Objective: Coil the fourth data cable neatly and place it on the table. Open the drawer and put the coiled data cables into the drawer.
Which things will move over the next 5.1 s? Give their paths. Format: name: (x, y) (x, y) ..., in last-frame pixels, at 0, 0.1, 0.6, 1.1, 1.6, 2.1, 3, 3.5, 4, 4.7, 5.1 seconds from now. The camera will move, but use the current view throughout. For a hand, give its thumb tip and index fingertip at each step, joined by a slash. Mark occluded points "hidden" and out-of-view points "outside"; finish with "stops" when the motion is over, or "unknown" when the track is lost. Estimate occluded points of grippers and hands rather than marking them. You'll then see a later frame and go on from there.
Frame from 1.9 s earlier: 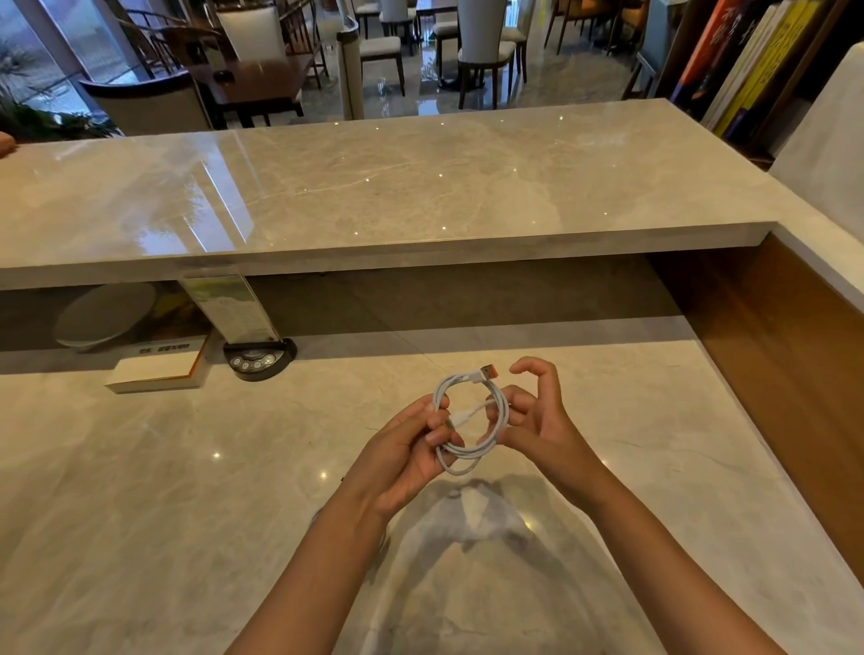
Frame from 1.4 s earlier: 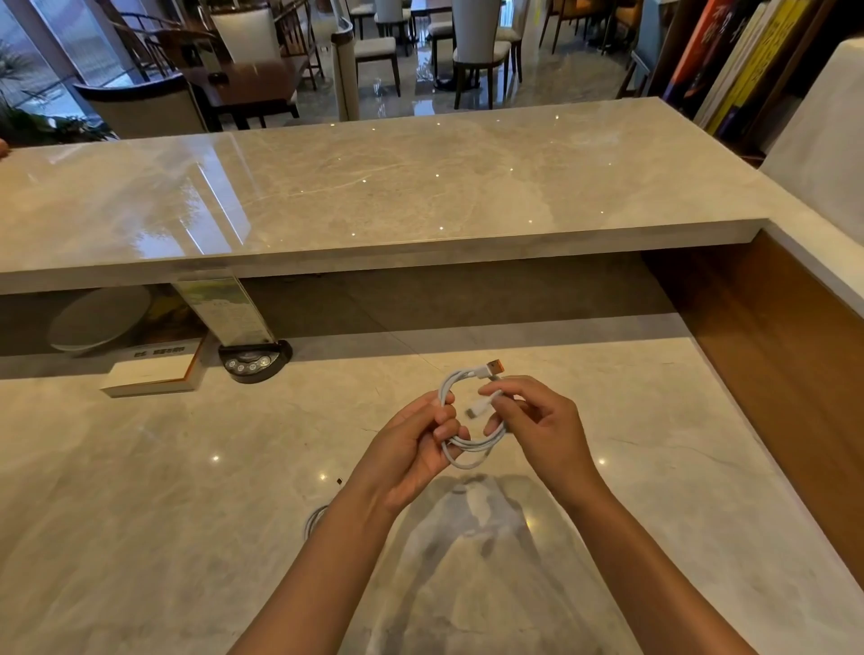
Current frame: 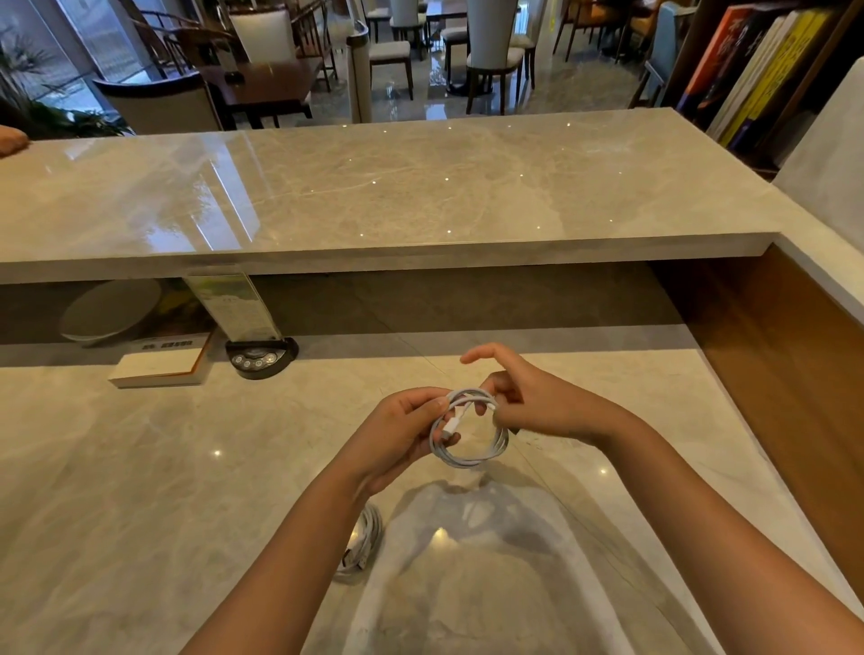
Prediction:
white data cable: (468, 428) (473, 438) (468, 418) (468, 429) (475, 427) (373, 451) (337, 528) (338, 531) hidden hidden hidden
left hand: (447, 400)/(471, 403) (452, 403)/(475, 412) (440, 402)/(466, 401) (440, 404)/(469, 405) (444, 416)/(459, 405) (338, 440)/(346, 429) (307, 522)/(314, 501) (309, 519)/(310, 497) (391, 475)/(385, 443) (504, 636)/(484, 571) (498, 641)/(485, 572)
right hand: (479, 408)/(457, 373) (464, 418)/(454, 389) (480, 382)/(478, 398) (482, 408)/(478, 413) (492, 414)/(490, 408) (393, 435)/(392, 427) (360, 509)/(359, 510) (362, 507)/(368, 500) (425, 474)/(430, 440) outside outside

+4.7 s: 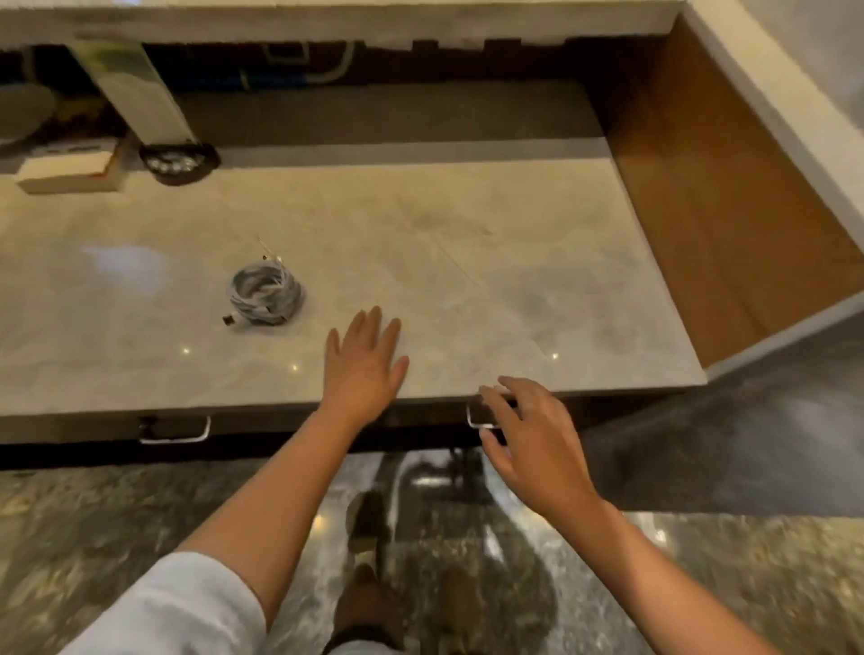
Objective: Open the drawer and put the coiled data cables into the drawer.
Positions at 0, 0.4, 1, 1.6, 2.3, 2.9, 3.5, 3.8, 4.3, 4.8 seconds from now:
stack of coiled white data cables: (265, 293) (265, 293) (265, 293) (265, 293) (265, 293) (261, 297) (271, 293) (272, 296) (358, 264) (423, 379)
white drawer with wooden front: (497, 409) (497, 409) (519, 444) (520, 473) (438, 424) stops
left hand: (404, 356)/(393, 320) (400, 362)/(394, 321) (401, 367)/(392, 322) (391, 373)/(378, 325) (365, 380)/(351, 330) stops
right hand: (484, 431)/(486, 398) (472, 475)/(482, 429) (472, 554)/(489, 499) (477, 610)/(480, 564) (304, 283)/(260, 263) (298, 306)/(279, 301) (301, 306)/(306, 301) (307, 312)/(308, 305) (378, 288)/(392, 281) (452, 416)/(457, 411)

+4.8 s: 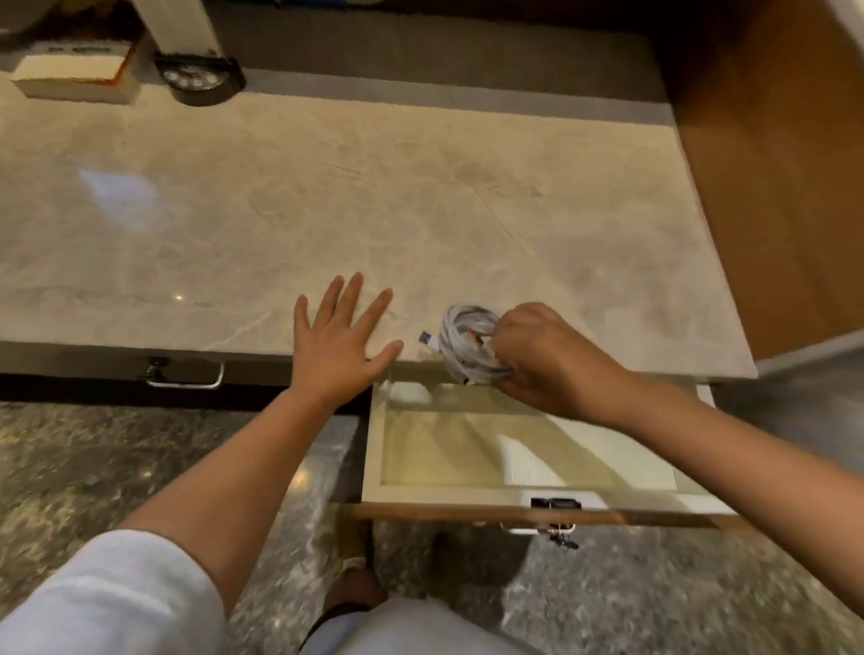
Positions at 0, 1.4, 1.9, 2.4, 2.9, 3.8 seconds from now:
stack of coiled white data cables: (474, 343) (433, 407) (432, 409) (432, 409) hidden hidden
white drawer with wooden front: (547, 452) (547, 452) (547, 452) (551, 443) (549, 409) (529, 390)
right hand: (497, 387)/(507, 381) (443, 442)/(440, 425) (448, 445)/(453, 428) (462, 560)/(485, 514) (455, 498)/(483, 441) (454, 428)/(475, 384)

